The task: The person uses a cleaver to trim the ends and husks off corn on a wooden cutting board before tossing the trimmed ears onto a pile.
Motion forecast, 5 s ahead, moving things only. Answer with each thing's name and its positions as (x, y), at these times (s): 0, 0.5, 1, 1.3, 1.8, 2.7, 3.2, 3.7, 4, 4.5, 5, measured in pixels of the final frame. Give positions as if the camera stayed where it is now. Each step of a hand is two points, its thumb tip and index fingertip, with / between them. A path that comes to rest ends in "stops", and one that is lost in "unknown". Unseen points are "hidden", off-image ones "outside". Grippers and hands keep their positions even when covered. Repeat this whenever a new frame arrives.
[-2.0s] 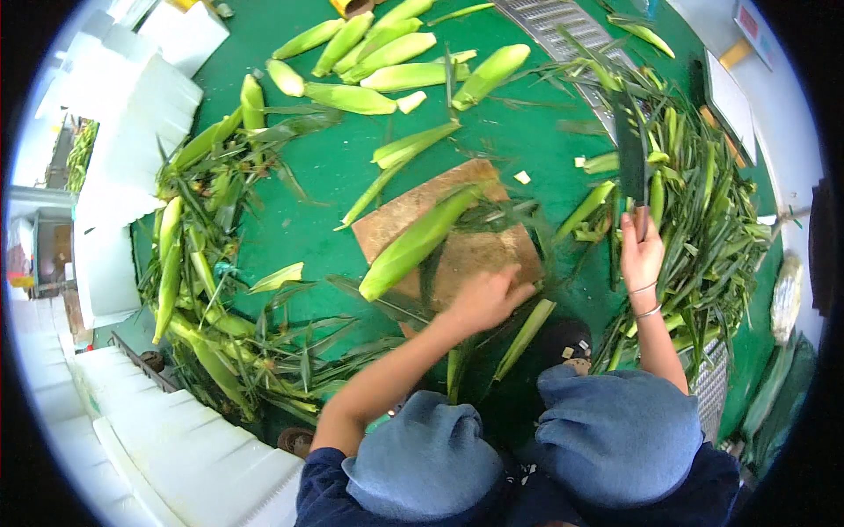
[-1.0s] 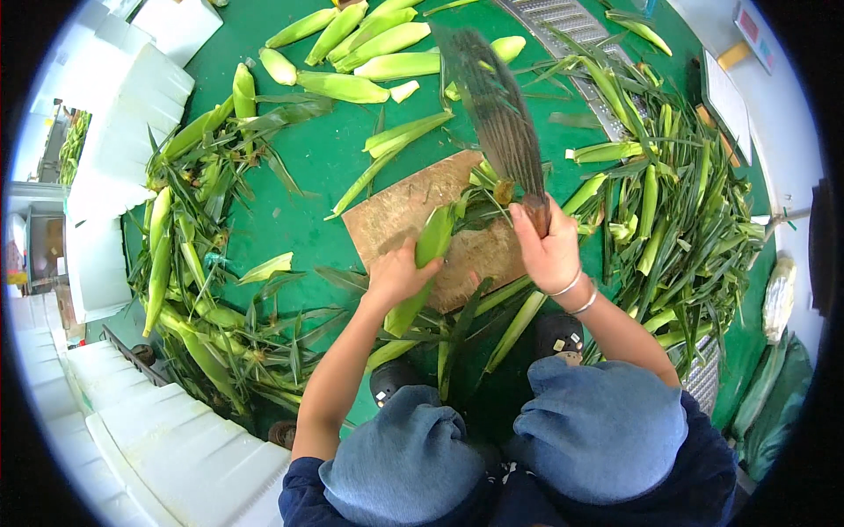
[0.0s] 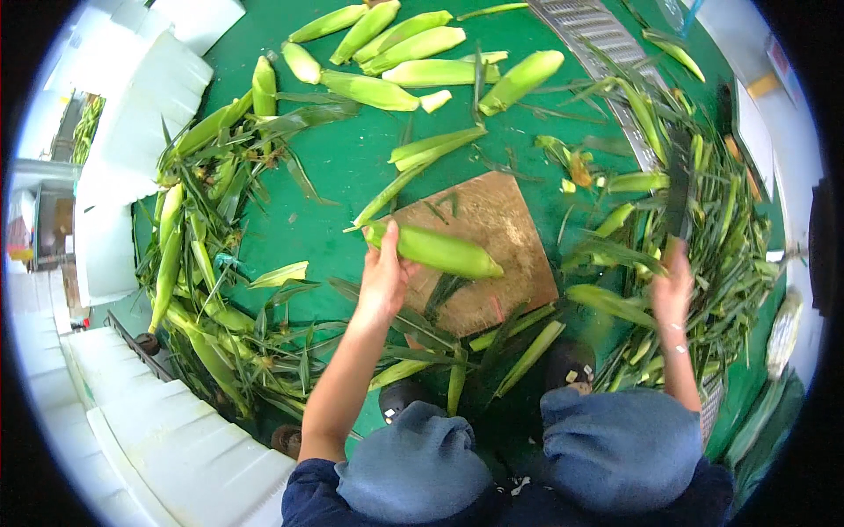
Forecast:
cleaver with wooden handle: (679, 187) (565, 225) (639, 223) (615, 224) (513, 209) (602, 138) (506, 151) (585, 201) (612, 221) (617, 184) (619, 110)
ear of corn in green husk: (435, 250) (269, 79) (398, 28) (398, 28) (398, 28) (398, 28) (398, 28) hidden hidden hidden hidden
ear of corn in green husk: (227, 321) (227, 321) (221, 327) (347, 260) (455, 251) (456, 234) (451, 281) (418, 142) (406, 48) stops
ear of corn in green husk: (166, 274) (166, 274) (166, 274) (166, 274) (166, 274) (166, 274) (166, 274) (166, 274) (166, 274) (204, 362) (428, 250)
left hand: (385, 225)/(406, 228) (292, 96)/(298, 95) (248, 338)/(240, 351) (349, 321)/(330, 299) (414, 287)/(399, 261) (457, 259)/(440, 225) (468, 287)/(448, 258) (375, 110)/(399, 113) (341, 72)/(348, 73) (241, 370)/(230, 381) (409, 282)/(396, 248)
right hand: (654, 266)/(664, 246) (595, 284)/(599, 282) (635, 280)/(645, 260) (621, 288)/(626, 277) (529, 269)/(539, 271) (565, 249)/(577, 247) (497, 250)/(518, 246) (698, 302)/(706, 290) (629, 285)/(631, 275) (688, 277)/(698, 267) (599, 223)/(597, 234)

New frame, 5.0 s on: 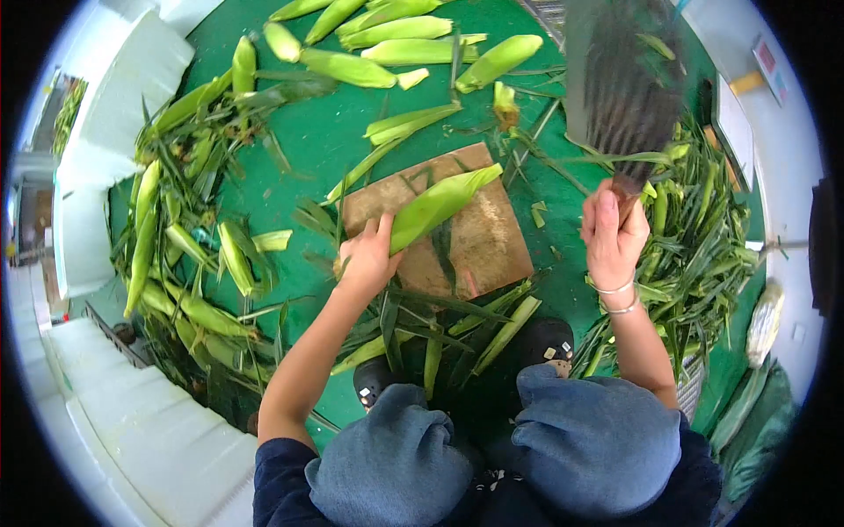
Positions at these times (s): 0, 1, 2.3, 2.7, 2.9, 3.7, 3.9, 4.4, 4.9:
cleaver with wooden handle: (622, 92) (531, 141) (493, 237) (540, 188) (491, 158) (721, 243) (688, 202) (488, 174) (510, 205)
wooden cutting board: (442, 227) (442, 227) (442, 227) (442, 227) (442, 227) (442, 227) (442, 227) (409, 207) (386, 193)
ear of corn in green husk: (429, 211) (459, 220) (460, 274) (397, 164) (382, 39) (405, 9) stops
left hand: (401, 252)/(389, 216) (446, 260)/(422, 225) (467, 251)/(472, 269) (399, 146)/(400, 153) (394, 22)/(385, 33) (610, 169)/(593, 129) (393, 194)/(369, 180) (351, 255)/(335, 252) (235, 309)/(224, 328)
right hand: (598, 198)/(595, 209) (549, 222)/(562, 223) (519, 281)/(533, 284) (549, 250)/(554, 255) (504, 214)/(510, 232) (702, 274)/(700, 283) (668, 249)/(675, 244) (496, 225)/(507, 223) (539, 258)/(552, 263)

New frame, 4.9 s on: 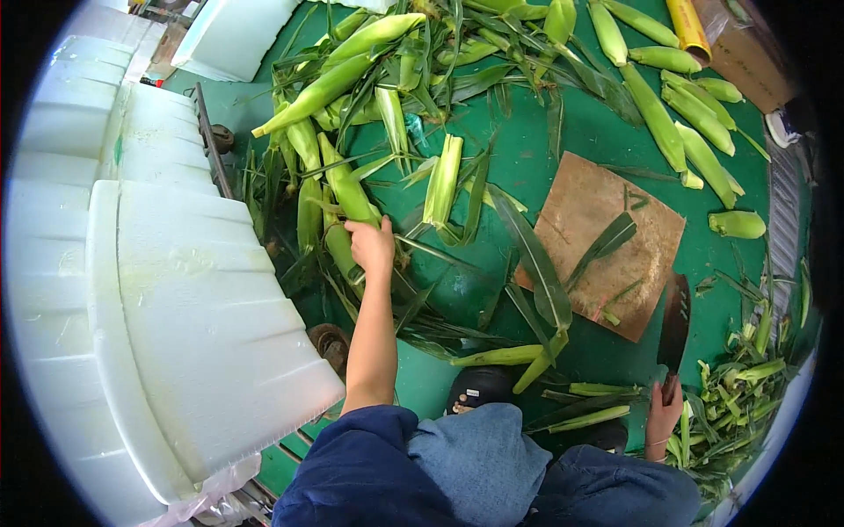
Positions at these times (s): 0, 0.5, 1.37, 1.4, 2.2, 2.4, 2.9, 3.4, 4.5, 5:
cleaver with wooden handle: (674, 327) (734, 279) (718, 339) (717, 338) (708, 281) (696, 225) (689, 274) (727, 400) (714, 265) (649, 244)
ear of corn in green husk: (351, 192) (605, 250) (633, 270) (636, 269) (639, 282) (646, 314) (627, 135) (718, 144) stops
ear of corn in green husk: (343, 250) (343, 250) (343, 250) (343, 250) (343, 250) (343, 250) (343, 250) (343, 250) (596, 242) (598, 255)
left hand: (380, 216)/(352, 224) (546, 265)/(556, 236) (636, 317)/(642, 285) (629, 298)/(635, 265) (624, 298)/(640, 264) (626, 269)/(639, 261) (578, 90)/(596, 95) (666, 97)/(665, 101) (555, 261)/(562, 225) (572, 289)/(548, 256)
right hand: (661, 380)/(664, 389) (703, 341)/(704, 352) (692, 373)/(685, 390) (689, 373)/(682, 390) (671, 327)/(672, 338) (663, 297)/(662, 284) (663, 319)/(667, 323) (685, 435)/(695, 425) (695, 340)/(701, 355) (643, 294)/(645, 302)

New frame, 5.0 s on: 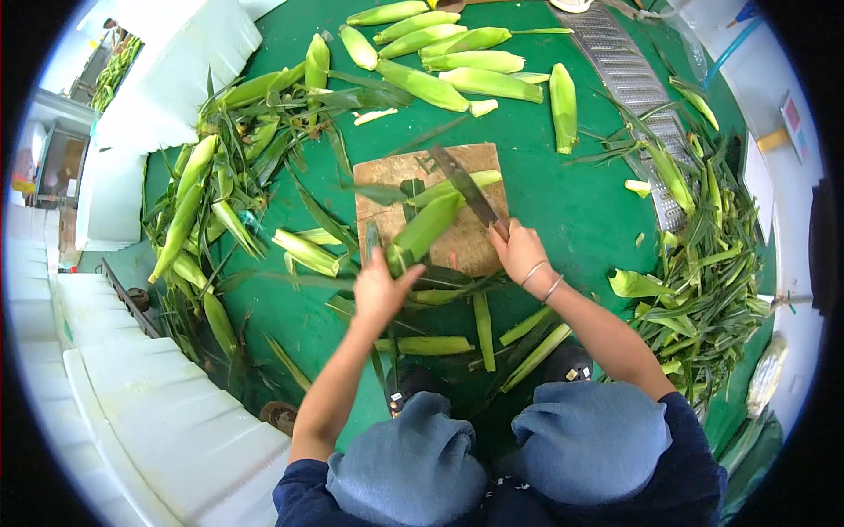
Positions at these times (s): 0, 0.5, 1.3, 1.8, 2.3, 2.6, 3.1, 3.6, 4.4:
cleaver with wooden handle: (466, 188) (515, 125) (680, 278) (600, 257) (579, 270) (584, 264) (596, 266) (597, 276) (586, 198)
ear of corn in green husk: (425, 229) (432, 233) (467, 246) (461, 268) (392, 246) (414, 266) (271, 80) stops
heap of leafy corn ears: (244, 142) (244, 142) (244, 142) (244, 142) (244, 142) (244, 142) (244, 142) (244, 142) (235, 178)
left hand: (420, 270)/(384, 258) (402, 258)/(401, 271) (517, 258)/(508, 237) (467, 269)/(453, 265) (392, 254)/(399, 244) (408, 272)/(409, 258) (191, 120)/(195, 124) (278, 70)/(263, 62) (239, 177)/(226, 158)
right hand: (489, 230)/(502, 235) (507, 207)/(519, 212) (662, 326)/(665, 341) (598, 307)/(604, 307) (583, 316)/(591, 313) (587, 309)/(597, 300) (588, 316)/(597, 312) (600, 334)/(615, 329) (629, 255)/(634, 249)

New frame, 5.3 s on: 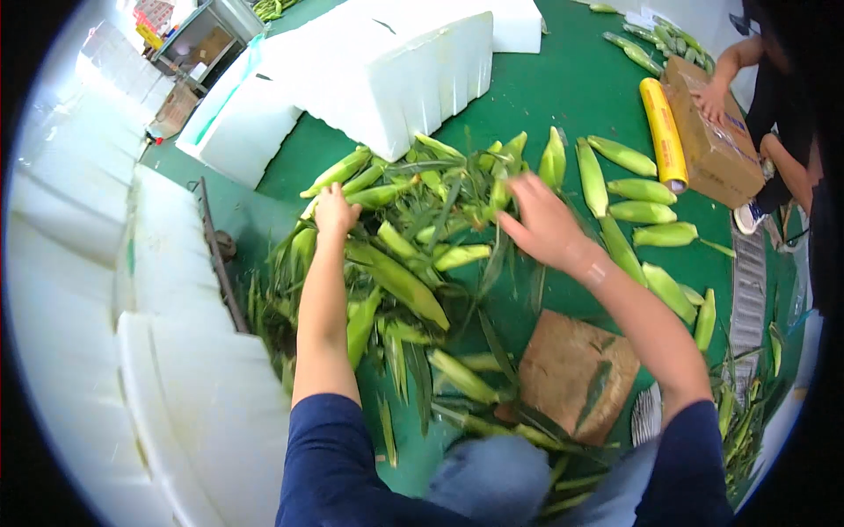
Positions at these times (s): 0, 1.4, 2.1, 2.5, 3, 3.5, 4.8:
cleaver with wooden handle: (646, 416) (646, 416) (638, 416) (635, 423) (643, 420) (644, 397) (706, 403)
heap of leafy corn ears: (409, 231) (433, 291) (454, 349) stops
ear of corn in green husk: hidden (538, 213) (535, 234) (513, 383) (556, 364) (583, 404) (587, 407)
left hand: (354, 207)/(333, 187) (486, 191)/(482, 174) (524, 275)/(502, 257) (438, 424)/(448, 405) (488, 386)/(500, 370) (509, 410)/(528, 396) (558, 420)/(569, 388)
right hand: (506, 216)/(514, 187) (436, 337)/(451, 290) (627, 459)/(641, 449) (612, 462)/(621, 457) (615, 441)/(617, 444) (623, 435)/(629, 433) (660, 460)/(665, 464)

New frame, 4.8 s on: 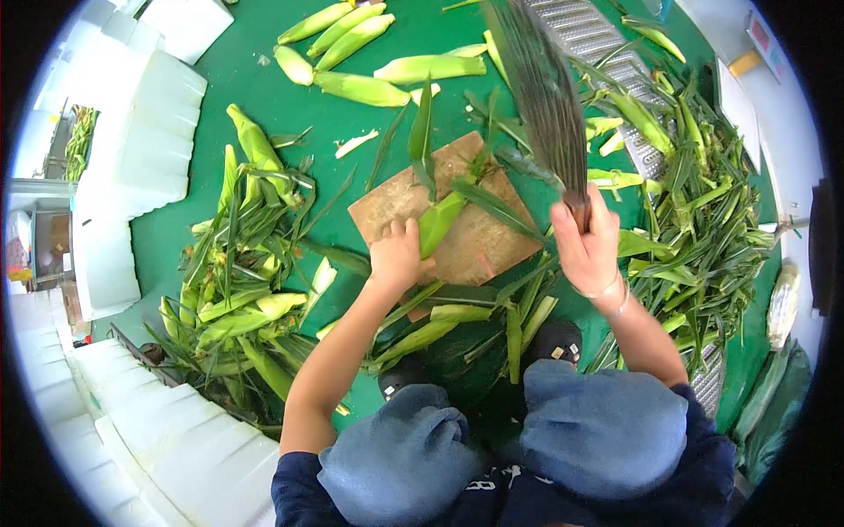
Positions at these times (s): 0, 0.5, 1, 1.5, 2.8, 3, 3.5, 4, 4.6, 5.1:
cleaver with wooden handle: (547, 105) (512, 211) (537, 199) (453, 163) (628, 62) (492, 172) (607, 143) (484, 243) (520, 145) (485, 125)
ear of corn in green husk: (437, 227) (443, 244) (438, 272) (442, 277) (335, 33) stops
ear of corn in green husk: (257, 148) (257, 148) (257, 148) (257, 148) (433, 205) (419, 211) (484, 252) (489, 244) (475, 225) (476, 246)
left hand: (429, 262)/(407, 225) (444, 277)/(418, 250) (447, 289)/(443, 258) (422, 259)/(410, 260) (388, 257)/(374, 235) (382, 263)/(368, 242) (497, 214)/(466, 199) (475, 283)/(460, 262) (477, 253)/(458, 221) (484, 264)/(469, 221)
right hand: (550, 210)/(569, 209) (526, 257)/(540, 264) (528, 245)/(538, 262) (466, 229)/(473, 236) (537, 149)/(548, 156) (516, 212)/(531, 216) (601, 207)/(612, 226) (534, 279)/(543, 267) (537, 219)/(552, 219) (481, 223)/(497, 203)

